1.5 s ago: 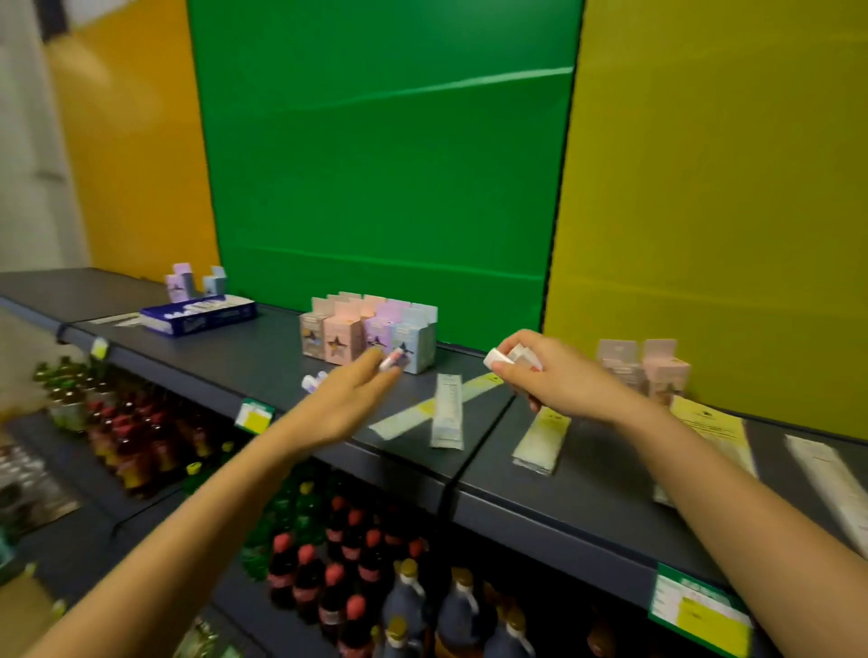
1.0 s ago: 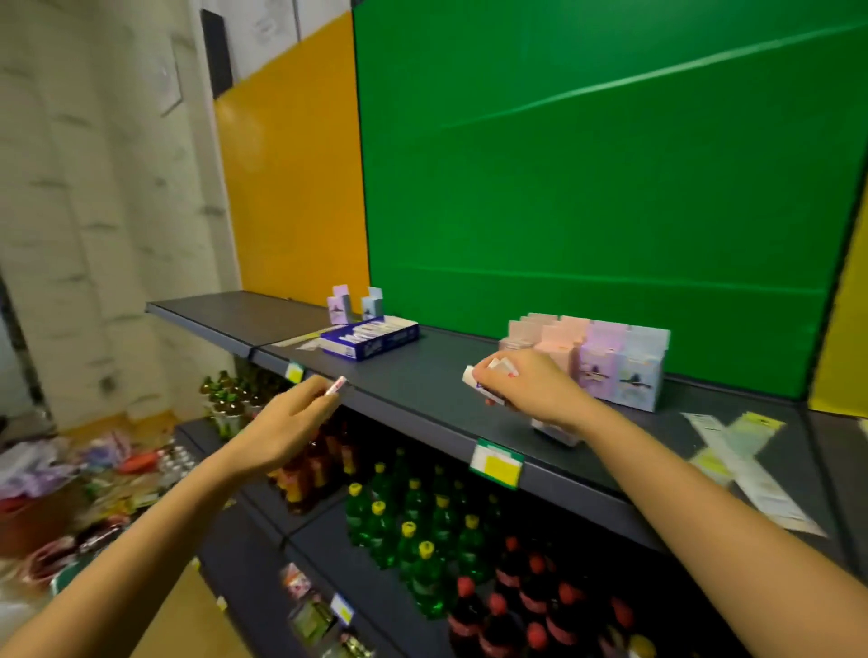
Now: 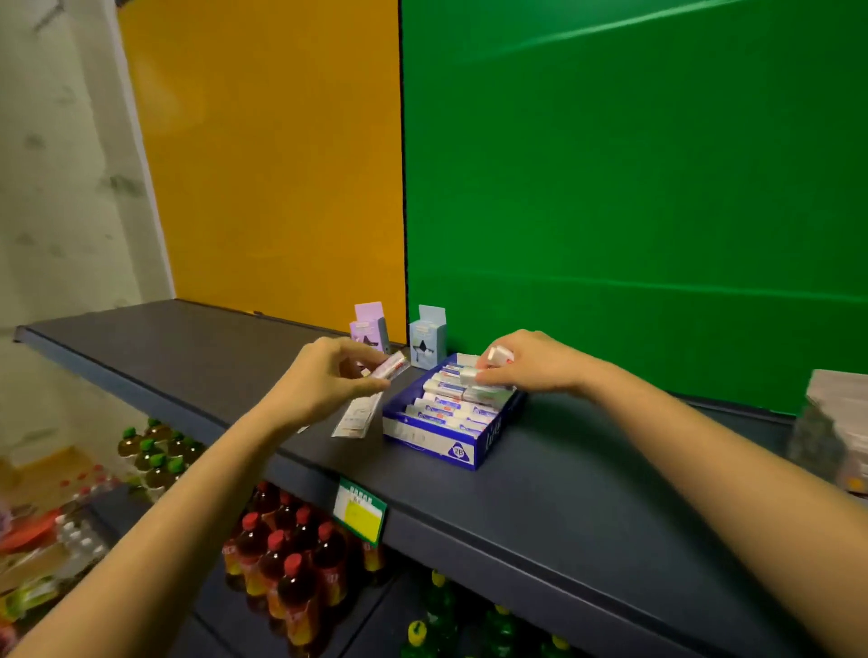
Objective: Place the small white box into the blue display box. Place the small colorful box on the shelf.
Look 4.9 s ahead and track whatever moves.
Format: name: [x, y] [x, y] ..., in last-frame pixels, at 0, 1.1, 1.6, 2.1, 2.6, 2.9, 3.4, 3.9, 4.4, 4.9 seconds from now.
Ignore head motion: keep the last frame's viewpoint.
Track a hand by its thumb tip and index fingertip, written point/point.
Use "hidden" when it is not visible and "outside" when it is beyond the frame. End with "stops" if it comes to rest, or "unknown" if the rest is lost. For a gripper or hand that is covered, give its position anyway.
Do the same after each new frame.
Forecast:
small white eraser with blue sleeve: [388, 368] [439, 391] [441, 394] [431, 394] [421, 394] hidden hidden hidden hidden hidden
bunch of small white erasers: [491, 364] [485, 388] [485, 389] [461, 382] [499, 369] [476, 387] [471, 401] [468, 408] stops
small white eraser with blue sleeve: hidden hidden hidden [445, 375] [430, 380] [433, 396] [433, 401] [433, 403] [432, 404] [426, 399]
left hand: [390, 380]/[395, 357] [436, 398]/[452, 383] [439, 391]/[449, 389] [445, 369]/[455, 381] [420, 371]/[427, 368] [423, 388]/[431, 382] [425, 400]/[440, 386] [421, 401]/[434, 396] [422, 397]/[431, 397] [402, 355]/[401, 361]
right hand: [468, 376]/[480, 377] [457, 397]/[468, 388] [457, 392]/[470, 391] [428, 385]/[433, 369] [484, 373]/[493, 372] [454, 392]/[455, 378] [453, 406]/[455, 394] [461, 408]/[455, 396] [471, 409]/[460, 406] [457, 357]/[446, 362]

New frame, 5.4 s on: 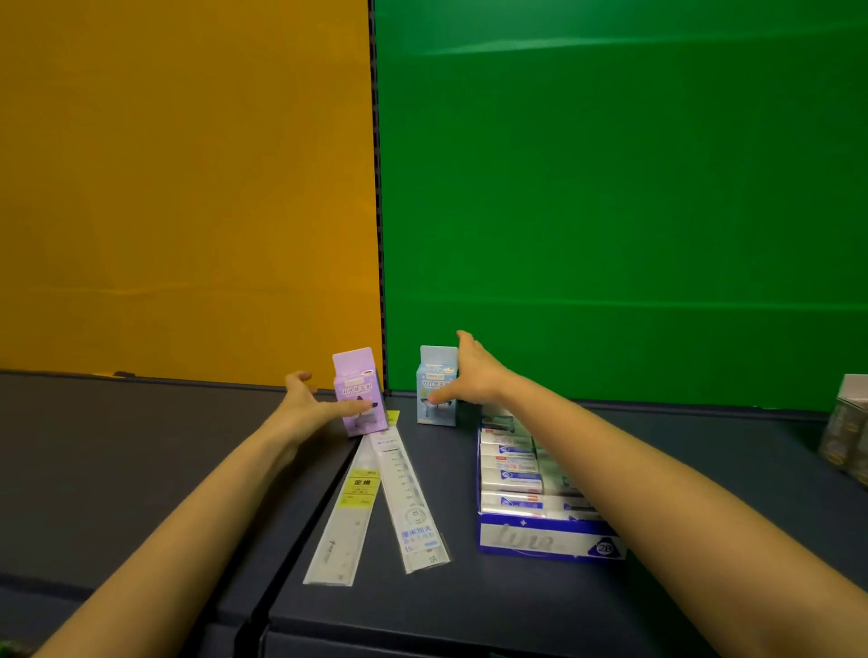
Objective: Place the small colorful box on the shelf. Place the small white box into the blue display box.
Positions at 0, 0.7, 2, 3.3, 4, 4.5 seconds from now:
small purple star-window box: [359, 392] [402, 324] outside outside outside outside
small light blue star-window box: [437, 387] [484, 317] outside outside outside outside
left hand: [367, 403]/[312, 370] [410, 325]/[404, 314] outside outside outside outside
right hand: [426, 399]/[460, 332] [482, 304]/[494, 293] outside outside outside outside

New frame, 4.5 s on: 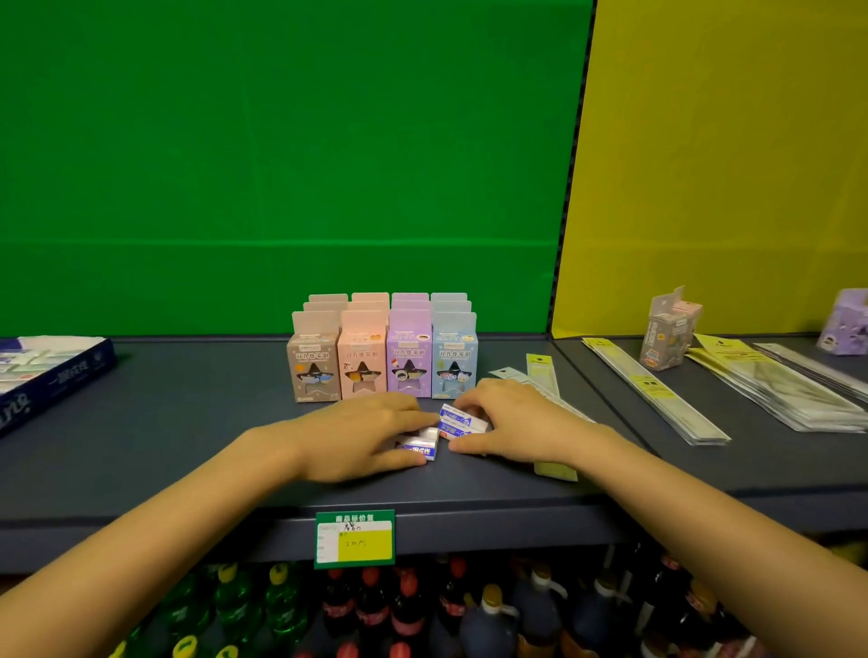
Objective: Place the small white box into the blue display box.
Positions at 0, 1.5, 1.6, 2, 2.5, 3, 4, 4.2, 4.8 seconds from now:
pair of white erasers with blue sleeves: [419, 442] outside outside outside outside outside outside outside outside
pair of white erasers with blue sleeves: [462, 423] [122, 422] [17, 445] outside outside outside outside outside outside
left hand: [429, 453]/[447, 415] outside outside outside outside outside outside outside outside
right hand: [443, 437]/[450, 411] [83, 438]/[116, 422] outside/[22, 448] outside outside outside outside outside outside

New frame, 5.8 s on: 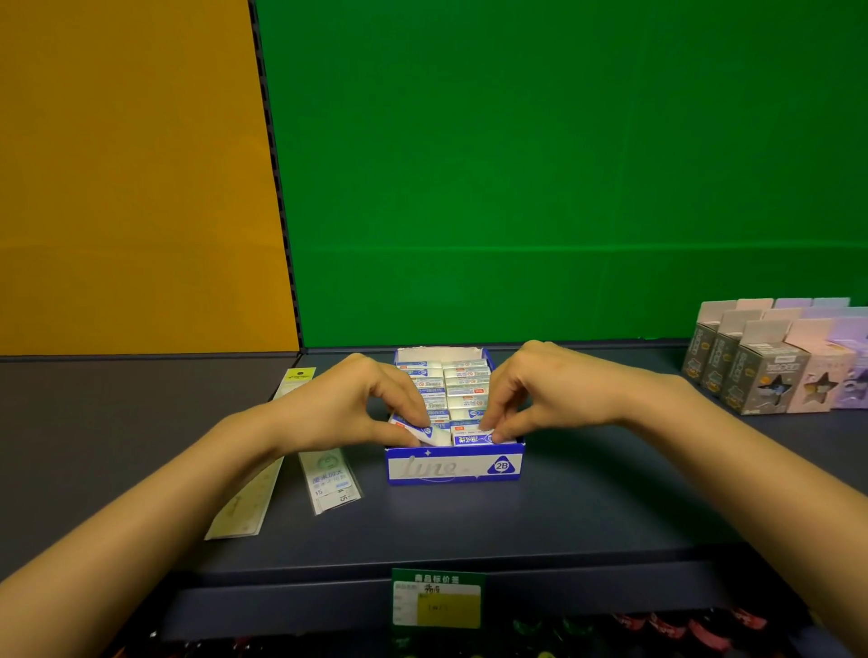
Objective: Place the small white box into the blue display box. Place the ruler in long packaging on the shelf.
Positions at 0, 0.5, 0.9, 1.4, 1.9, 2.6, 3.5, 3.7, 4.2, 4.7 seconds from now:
long ruler in yellow-label sleeve: [260, 468] [260, 468] [260, 468] [260, 468] [260, 468] [262, 445] [230, 417] [261, 347] [698, 361] outside
short ruler in white sleeve: [325, 472] [325, 472] [325, 472] [325, 472] [325, 472] [316, 448] [322, 401] [397, 332] outside outside
left hand: [420, 437]/[437, 421] [421, 437]/[438, 420] [415, 439]/[434, 421] [418, 433]/[427, 435] [407, 435]/[425, 425] [281, 446]/[244, 447] [243, 418]/[223, 423] [267, 351]/[272, 358] [697, 361]/[717, 381] outside
right hand: [488, 437]/[476, 428] [490, 436]/[477, 427] [491, 436]/[475, 428] [491, 437]/[477, 429] [476, 427]/[478, 429] [282, 445]/[341, 413] [315, 389]/[336, 389] [394, 318]/[390, 347] outside outside

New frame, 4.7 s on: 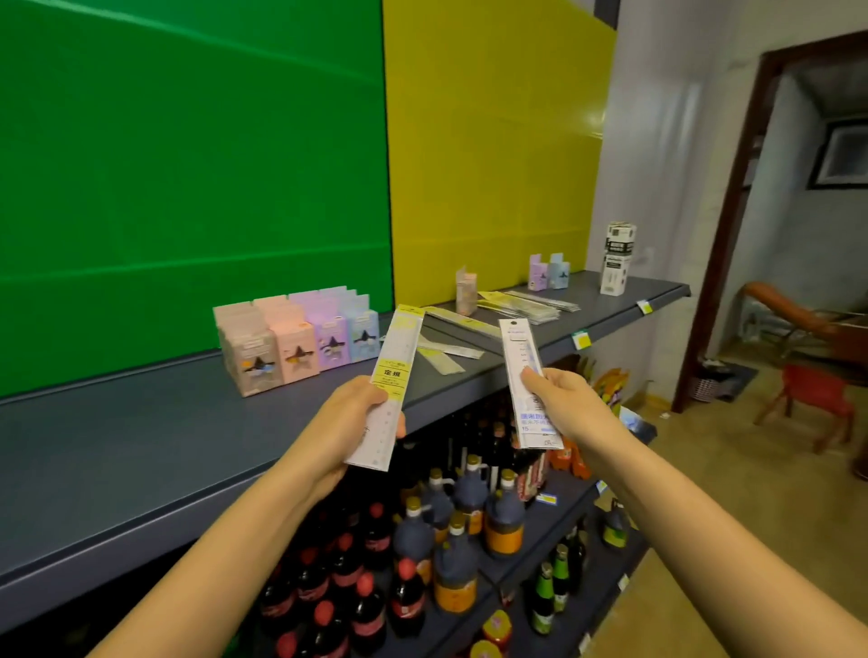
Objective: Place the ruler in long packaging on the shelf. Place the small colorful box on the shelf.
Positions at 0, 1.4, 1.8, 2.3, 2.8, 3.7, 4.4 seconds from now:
long ruler in yellow-label sleeve: [388, 387] [506, 292] [495, 296] [488, 313] [479, 317] [473, 325] [473, 325]
short ruler in white sleeve: [529, 383] [587, 268] [587, 264] [582, 275] stops
small brown star-window box: [465, 292] [465, 292] [465, 292] [465, 292] [465, 292] [466, 292] [463, 263]
small pink star-window box: hidden [472, 284] [472, 284] [472, 284] [472, 284] [472, 284] [462, 261]
left hand: [381, 391]/[396, 400] [497, 301]/[502, 308] [486, 297]/[493, 311] [480, 311]/[487, 322] [478, 312]/[477, 330] [485, 288]/[446, 269] [473, 267]/[462, 254]
right hand: [521, 368]/[531, 398] [563, 276]/[557, 287] [555, 277]/[546, 283] [549, 285]/[540, 286] [547, 290]/[541, 291] [488, 277]/[475, 257] [476, 258]/[468, 249]

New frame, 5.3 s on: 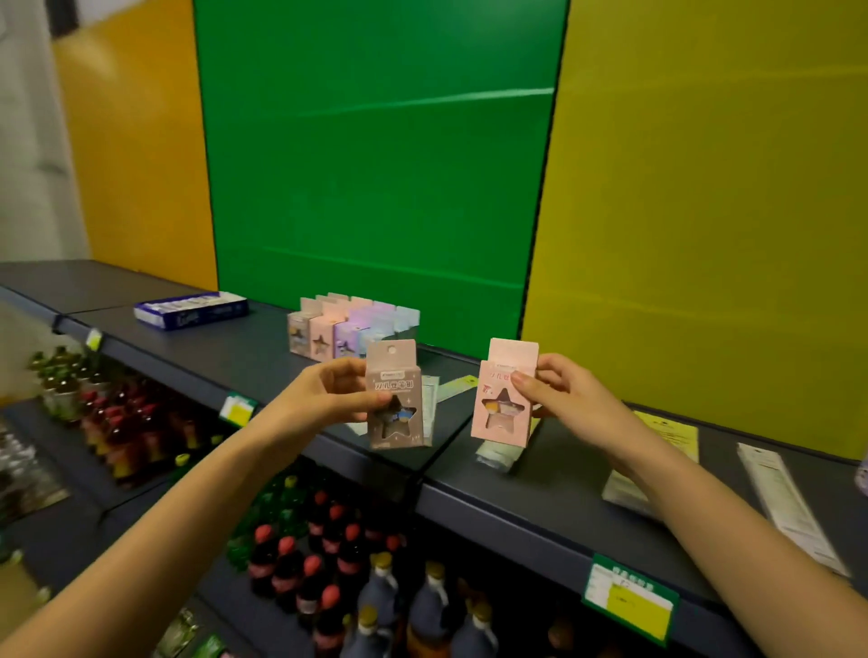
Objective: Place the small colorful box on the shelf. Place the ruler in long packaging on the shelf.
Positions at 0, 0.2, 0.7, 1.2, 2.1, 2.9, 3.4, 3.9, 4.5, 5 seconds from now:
small brown star-window box: [393, 396] [312, 392] [173, 374] [239, 330] [285, 333] stops
small pink star-window box: [505, 395] [427, 390] [278, 366] [301, 340] [314, 340] stops
long ruler in yellow-label sleeve: [450, 389] [450, 389] [450, 389] [450, 389] [450, 389] [450, 389] [450, 389] [450, 389] [387, 388] [386, 379]
short ruler in white sleeve: [429, 407] [429, 407] [429, 407] [429, 407] [429, 407] [429, 407] [429, 407] [418, 402] [467, 375] [481, 380]
left hand: [392, 399]/[393, 377] [307, 396]/[312, 374] [159, 376]/[172, 358] [231, 331]/[234, 314] [273, 334]/[275, 316] [269, 329]/[274, 307] [268, 344]/[272, 342] [358, 396]/[357, 396] [415, 407]/[396, 404] [410, 397]/[398, 401]
right hand: [512, 374]/[510, 365] [428, 368]/[433, 360] [259, 349]/[283, 337] [286, 330]/[313, 317] [305, 335]/[327, 319] [307, 333]/[330, 320] [364, 367]/[359, 363] [406, 408]/[428, 430] [453, 376]/[472, 378] [468, 378]/[485, 377]

